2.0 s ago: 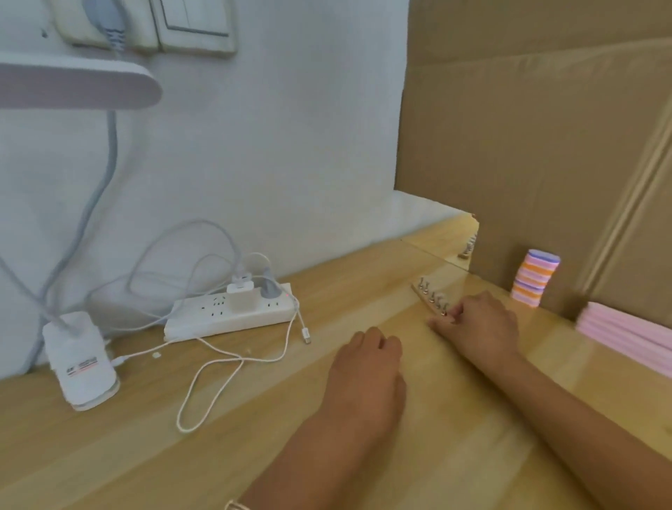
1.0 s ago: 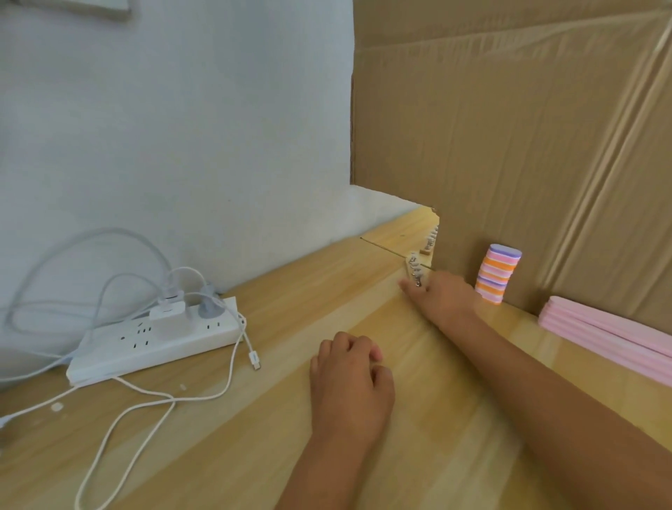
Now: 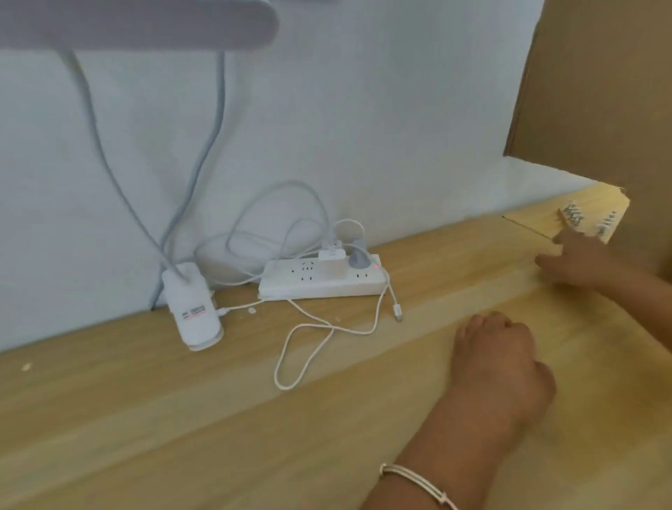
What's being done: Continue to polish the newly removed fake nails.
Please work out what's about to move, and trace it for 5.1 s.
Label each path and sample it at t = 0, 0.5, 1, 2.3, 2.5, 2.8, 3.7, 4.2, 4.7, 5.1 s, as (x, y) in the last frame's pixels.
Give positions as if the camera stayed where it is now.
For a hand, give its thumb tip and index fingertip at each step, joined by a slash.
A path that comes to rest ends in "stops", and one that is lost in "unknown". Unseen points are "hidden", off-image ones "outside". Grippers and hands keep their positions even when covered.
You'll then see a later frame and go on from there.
pink and purple nail buffer: hidden (354, 451) hidden (291, 458) (285, 471) (285, 480) outside outside outside outside

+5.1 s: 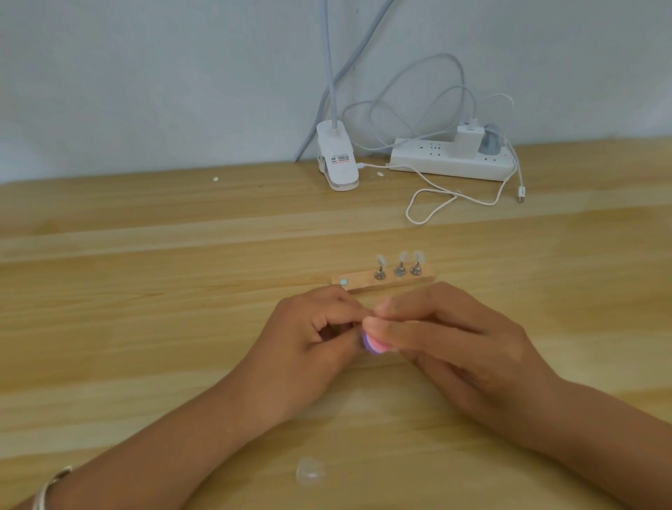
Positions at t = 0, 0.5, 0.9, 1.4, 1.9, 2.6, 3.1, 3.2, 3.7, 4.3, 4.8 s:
pink and purple nail buffer: (376, 341) (389, 311) (391, 310) (400, 297) (402, 297) (391, 305) (397, 301) (375, 336) (376, 336) (403, 298) (396, 299)
fake nail on metal holder: hidden (386, 327) (384, 326) (385, 326) (382, 318) (375, 317) (379, 319) stops
left hand: (383, 331)/(395, 336) (384, 333)/(394, 334) (387, 329)/(401, 335) (387, 333)/(401, 346) (378, 322)/(397, 347) (374, 312)/(376, 356) (378, 318)/(387, 350) (385, 320)/(387, 349) (386, 318)/(381, 353) (378, 324)/(384, 352) (381, 325)/(389, 352)
right hand: (401, 324)/(377, 304) (409, 311)/(390, 289) (411, 311)/(395, 288) (414, 301)/(401, 275) (416, 301)/(398, 280) (408, 302)/(391, 283) (413, 300)/(396, 287) (400, 318)/(380, 305) (395, 320)/(381, 311) (417, 300)/(400, 289) (407, 310)/(392, 301)

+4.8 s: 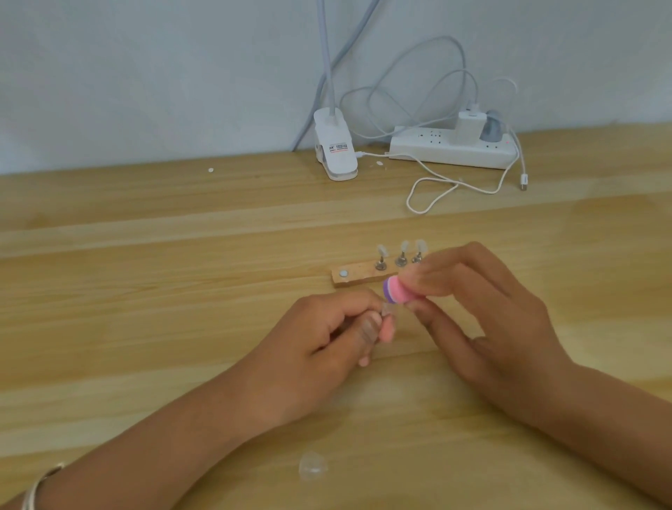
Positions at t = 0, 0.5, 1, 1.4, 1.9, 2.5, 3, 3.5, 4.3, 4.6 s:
wooden nail stand with four holders: (380, 270) (380, 270) (380, 270) (380, 270) (380, 270) (380, 270) (380, 270) (380, 270) (381, 283) (383, 286)
pink and purple nail buffer: (399, 289) (405, 279) (383, 310) (376, 322) (376, 329) (406, 287) (420, 273) (402, 285) (415, 267) (409, 275)
fake nail on metal holder: (385, 310) (384, 310) hidden hidden hidden (388, 310) (378, 295) (347, 264) (330, 287) hidden
fake nail on metal holder: (381, 260) (381, 260) (381, 260) (381, 260) (381, 260) (381, 260) (381, 260) (381, 260) (372, 274) (372, 276)
left hand: (384, 316)/(393, 344) (384, 314)/(398, 341) (391, 309)/(401, 325) (396, 316)/(399, 318) (391, 325)/(398, 316) (386, 321)/(402, 326) (375, 300)/(388, 315) (349, 268)/(358, 257) (376, 282)/(374, 265) (387, 288)/(381, 271)
right hand: (410, 301)/(395, 292) (416, 286)/(400, 282) (408, 306)/(386, 291) (402, 311)/(379, 300) (400, 314)/(382, 307) (423, 297)/(421, 303) (430, 279)/(437, 286) (419, 285)/(421, 294) (420, 283)/(414, 244) (415, 287)/(400, 260)

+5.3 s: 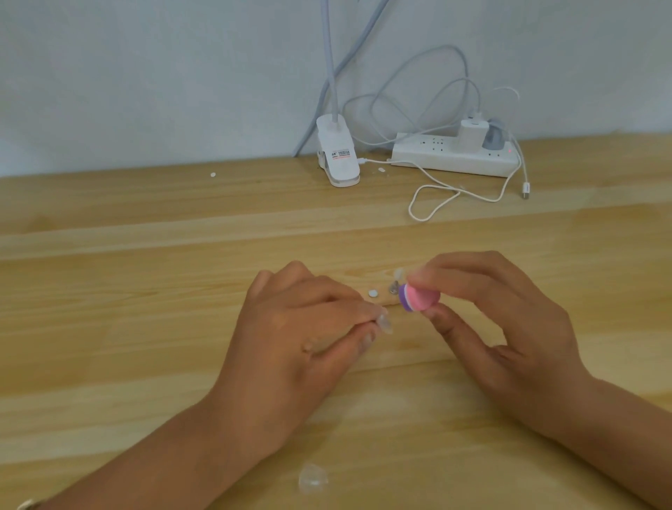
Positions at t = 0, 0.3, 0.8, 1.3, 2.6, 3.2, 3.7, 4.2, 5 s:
pink and purple nail buffer: (418, 297) (392, 337) (383, 352) (383, 352) (396, 328) (401, 335) (411, 307) (404, 329) (400, 337)
left hand: (379, 322)/(391, 319) (391, 328)/(402, 324) (395, 333)/(401, 332) (396, 331)/(401, 330) (380, 312)/(390, 314) (386, 316)/(401, 318) (395, 323)/(409, 334) (389, 326)/(397, 353) (386, 323)/(382, 361)
right hand: (431, 299)/(416, 272) (417, 319)/(394, 301) (414, 324)/(386, 316) (409, 332)/(383, 318) (419, 323)/(397, 307) (425, 316)/(411, 297) (426, 312)/(402, 304) (389, 405)/(375, 356) (412, 350)/(387, 337)

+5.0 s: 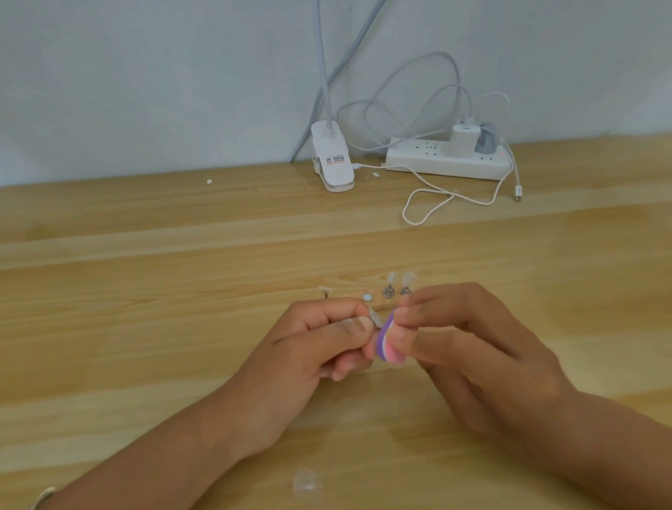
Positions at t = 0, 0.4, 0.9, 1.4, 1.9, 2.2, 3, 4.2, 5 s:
pink and purple nail buffer: (391, 341) (384, 354) (393, 324) (389, 321) (392, 319) (386, 332) (379, 351) (391, 333) (389, 344)
left hand: (378, 327)/(373, 365) (379, 330)/(373, 365) (379, 331)/(390, 323) (378, 328)/(384, 324) (385, 327)/(395, 320) (383, 323)/(392, 318) (383, 318)/(395, 324) (397, 332)/(403, 322) (400, 335)/(405, 327)
right hand: (402, 354)/(378, 341) (385, 385)/(367, 374) (425, 314)/(394, 302) (418, 316)/(385, 307) (425, 313)/(394, 301) (411, 324)/(382, 309) (398, 340)/(377, 321) (411, 326)/(395, 298) (411, 328)/(386, 306)

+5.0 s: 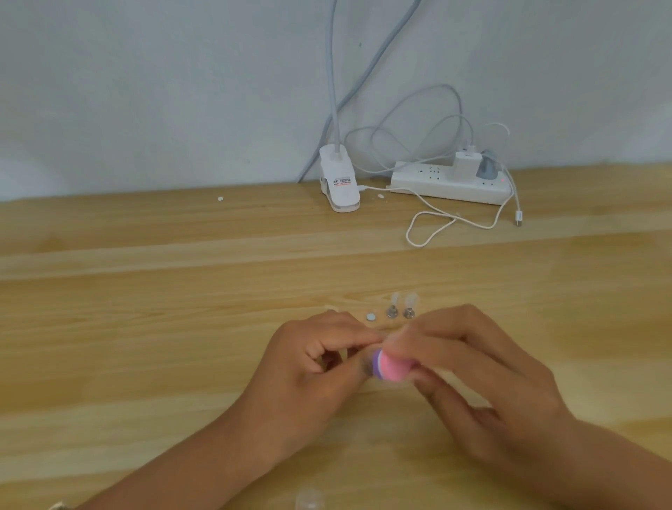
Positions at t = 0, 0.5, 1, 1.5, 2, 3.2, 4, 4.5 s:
wooden nail stand with four holders: (378, 321) (378, 321) (385, 321) (377, 333) (357, 340) (328, 323) stops
pink and purple nail buffer: (393, 365) (422, 305) (419, 309) (424, 302) (431, 289) (393, 355) (398, 350) (399, 361)
fake nail on metal holder: hidden (372, 298) (368, 307) (365, 315) (336, 319) stops
fake nail on metal holder: (393, 307) (393, 307) (383, 306) (387, 321) (368, 332) (375, 362) (382, 362) (380, 367)
left hand: (403, 356)/(408, 348) (370, 302)/(377, 301) (391, 314)/(385, 304) (383, 332)/(377, 312) (379, 341)/(379, 332) (383, 373)/(393, 363) (384, 375)/(393, 372) (387, 376)/(397, 362)
right hand: (414, 349)/(390, 327) (433, 315)/(418, 290) (431, 317)/(416, 294) (430, 310)/(420, 289) (430, 300)/(427, 279) (420, 346)/(388, 337) (424, 341)/(396, 330) (418, 354)/(393, 340)

